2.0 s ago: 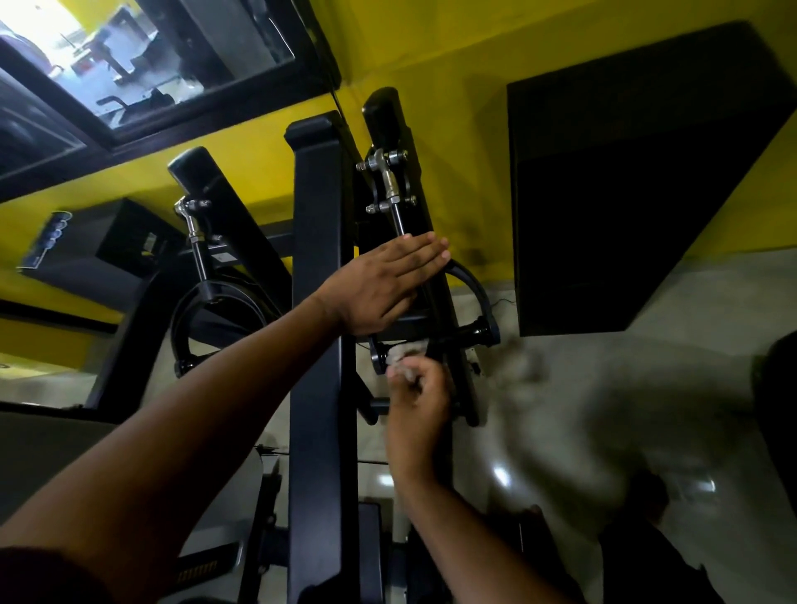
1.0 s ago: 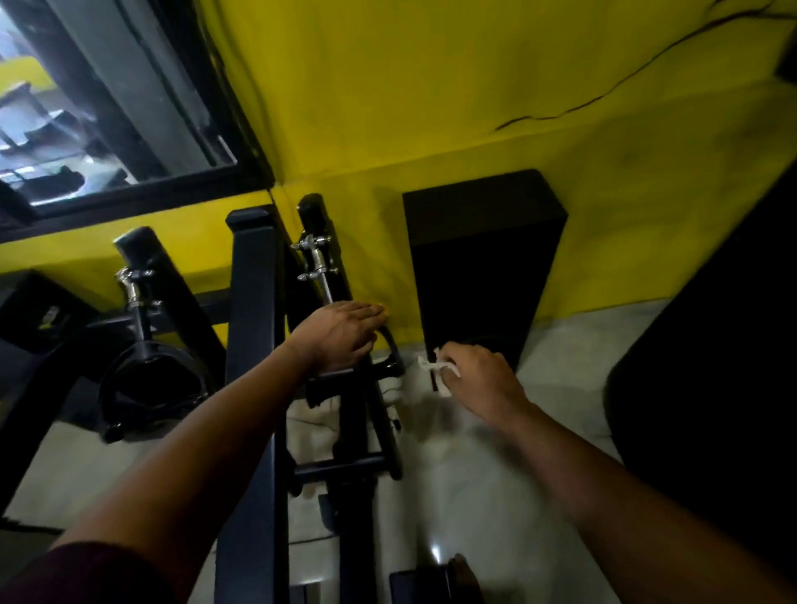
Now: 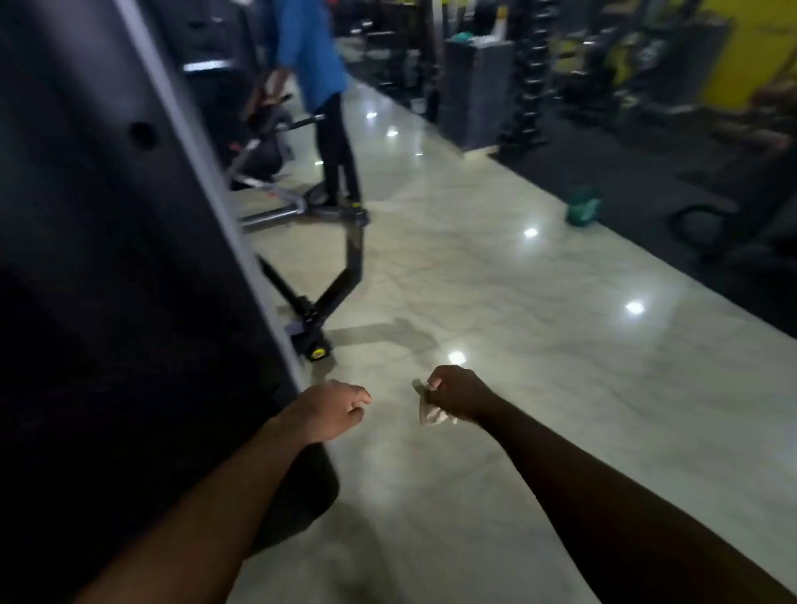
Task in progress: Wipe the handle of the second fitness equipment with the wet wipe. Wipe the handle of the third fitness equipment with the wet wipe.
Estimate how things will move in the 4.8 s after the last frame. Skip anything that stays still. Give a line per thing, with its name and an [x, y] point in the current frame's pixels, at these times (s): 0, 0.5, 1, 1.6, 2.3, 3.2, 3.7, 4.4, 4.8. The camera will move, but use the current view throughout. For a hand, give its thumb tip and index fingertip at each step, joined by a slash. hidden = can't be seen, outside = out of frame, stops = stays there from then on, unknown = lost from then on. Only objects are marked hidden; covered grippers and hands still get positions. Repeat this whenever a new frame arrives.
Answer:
white wet wipe: [431, 406] [670, 345] outside outside [615, 146] [395, 165] [251, 194] [44, 288] [53, 310]
left hand: [365, 407]/[374, 397] [572, 324]/[582, 321] [764, 248]/[770, 246] [794, 166]/[794, 165] [596, 153]/[588, 152] [404, 172]/[394, 179] [259, 207]/[244, 215] [67, 308]/[34, 316] [63, 327]/[39, 339]
right hand: [427, 385]/[439, 392] [673, 337]/[679, 351] outside outside [613, 143]/[617, 147] [391, 158]/[388, 164] [249, 188]/[250, 196] [73, 289]/[61, 295] [67, 310]/[58, 313]

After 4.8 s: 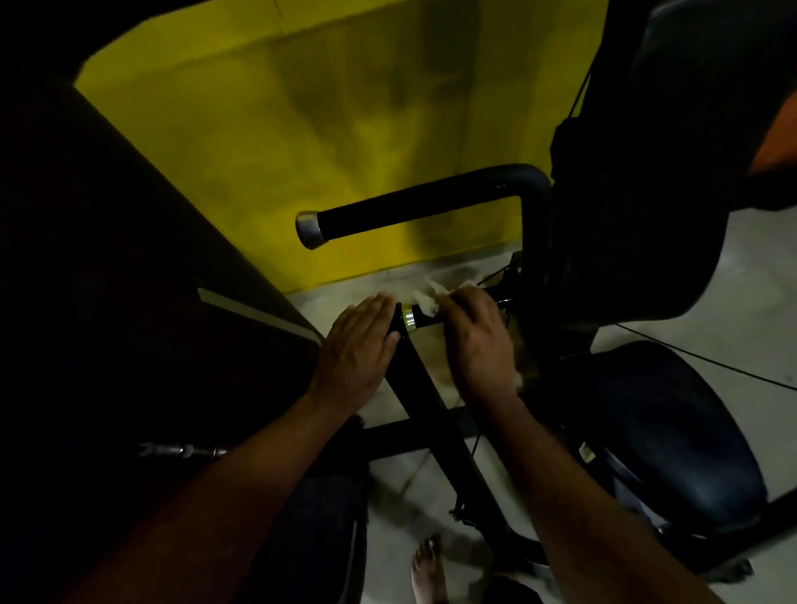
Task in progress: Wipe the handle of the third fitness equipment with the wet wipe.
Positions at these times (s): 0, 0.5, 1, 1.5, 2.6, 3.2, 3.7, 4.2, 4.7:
white wet wipe: [432, 299] [457, 306] [449, 335] [426, 301] hidden [464, 312] [504, 307] [485, 271] [460, 276]
left hand: [394, 330]/[387, 300] [394, 331]/[389, 298] [392, 332]/[388, 298] [395, 327]/[391, 297] [401, 327]/[399, 296] [404, 325]/[405, 296] [409, 322]/[411, 297] stops
right hand: [430, 321]/[434, 305] [443, 320]/[446, 317] [448, 325]/[451, 311] [423, 321]/[426, 316] [470, 298]/[467, 281] [469, 321]/[468, 316] [488, 309]/[491, 306] [478, 297]/[484, 285] [463, 308]/[459, 284]

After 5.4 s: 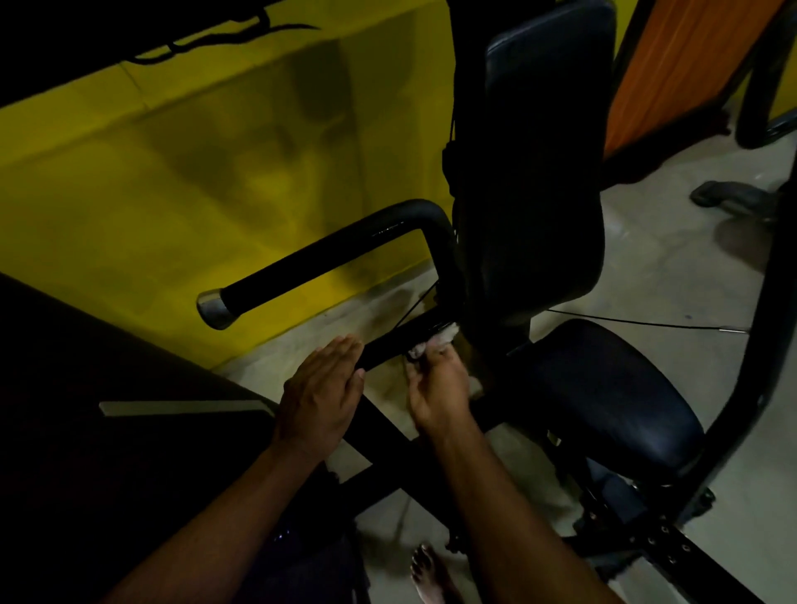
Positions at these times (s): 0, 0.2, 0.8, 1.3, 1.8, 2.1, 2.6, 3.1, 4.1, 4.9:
white wet wipe: [433, 341] [420, 352] [470, 315] [420, 308] [474, 297] [479, 269] [444, 269] [469, 285] [464, 246] [447, 260]
left hand: [361, 367]/[356, 343] [362, 370]/[357, 342] [382, 366]/[378, 336] [383, 364]/[381, 333] [401, 360]/[394, 330] [408, 355]/[396, 326] [415, 354]/[396, 324] [413, 356]/[397, 319] stops
right hand: [434, 338]/[431, 327] [431, 340]/[429, 331] [463, 324]/[456, 313] [440, 338]/[432, 312] [473, 309]/[465, 297] [479, 282]/[469, 274] [455, 303]/[441, 276] [469, 301]/[472, 292] [466, 255]/[462, 246] [453, 289]/[441, 261]

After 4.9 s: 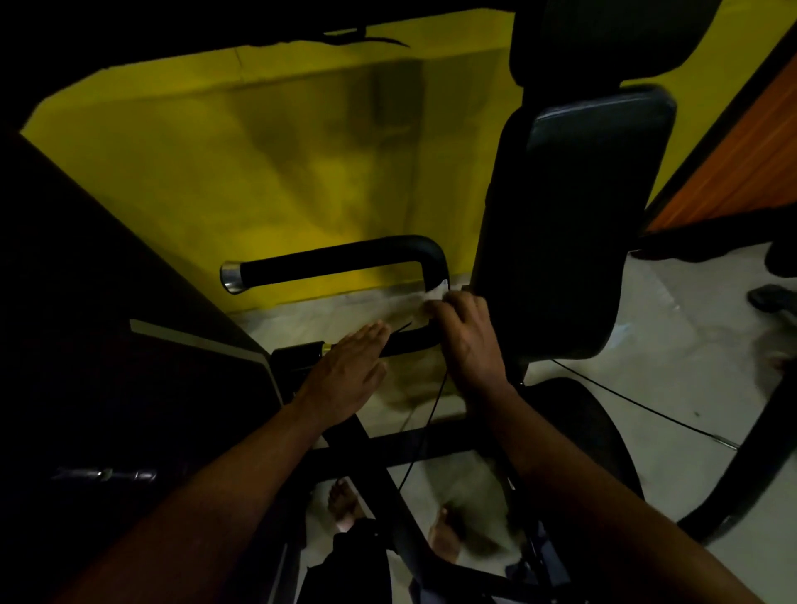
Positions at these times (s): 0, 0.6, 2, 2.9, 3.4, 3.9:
white wet wipe: [437, 293] [458, 276] [455, 264] [427, 258] [441, 278] [423, 253]
left hand: [386, 362]/[385, 324] [391, 347]/[389, 326] [390, 350]/[393, 327] [391, 352]/[394, 326] [376, 348]/[383, 325] [317, 288]/[310, 251]
right hand: [435, 319]/[431, 292] [453, 278]/[442, 275] [451, 274]/[437, 274] [424, 286]/[420, 270] [430, 305]/[419, 301] [435, 259]/[440, 241]

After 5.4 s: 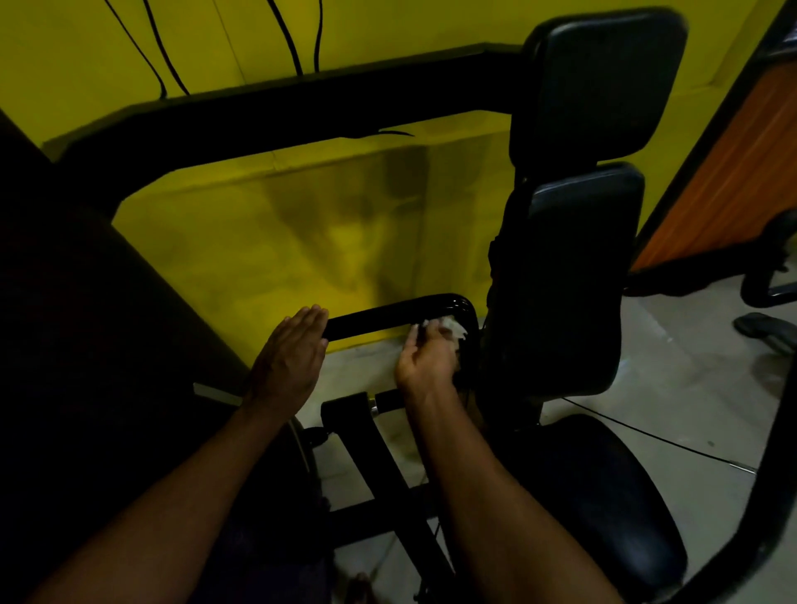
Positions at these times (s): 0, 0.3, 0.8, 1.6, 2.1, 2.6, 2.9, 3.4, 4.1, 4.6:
white wet wipe: [450, 329] [432, 327] [441, 292] hidden hidden [410, 335] [404, 332] [402, 334] [399, 310] [367, 305]
right hand: [431, 323]/[439, 314] [424, 325]/[432, 315] [431, 302]/[433, 300] [432, 284]/[435, 278] [427, 298]/[423, 293] [407, 340]/[418, 332] [407, 329]/[408, 323] [400, 332]/[403, 326] [395, 316]/[401, 313] [378, 326]/[369, 318]

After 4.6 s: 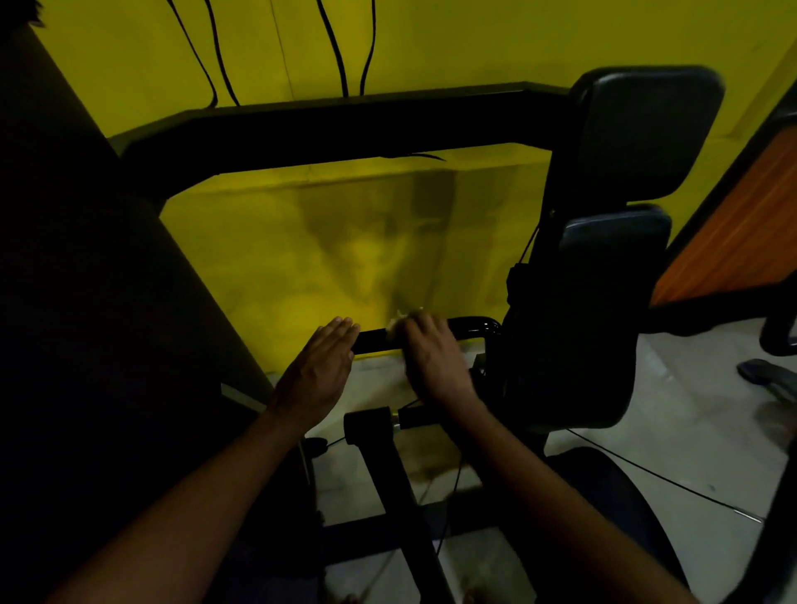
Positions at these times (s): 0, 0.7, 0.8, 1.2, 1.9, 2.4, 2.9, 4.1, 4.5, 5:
white wet wipe: [403, 321] [412, 320] [414, 319] [419, 319] [417, 359] [413, 357] [409, 330] hidden [334, 334] [369, 366]
left hand: [350, 347]/[350, 326] [347, 346]/[348, 325] [348, 347]/[349, 326] [346, 345]/[346, 326] [346, 346]/[346, 326] [347, 347]/[347, 327] [346, 348]/[346, 324] [335, 353]/[328, 326] stops
right hand: [413, 343]/[404, 334] [412, 313]/[417, 306] [407, 316]/[413, 311] [419, 342]/[412, 331] [420, 353]/[420, 349] [406, 354]/[404, 353] [396, 342]/[402, 341] [349, 333]/[356, 327] [351, 356]/[346, 345] [367, 369]/[365, 361]

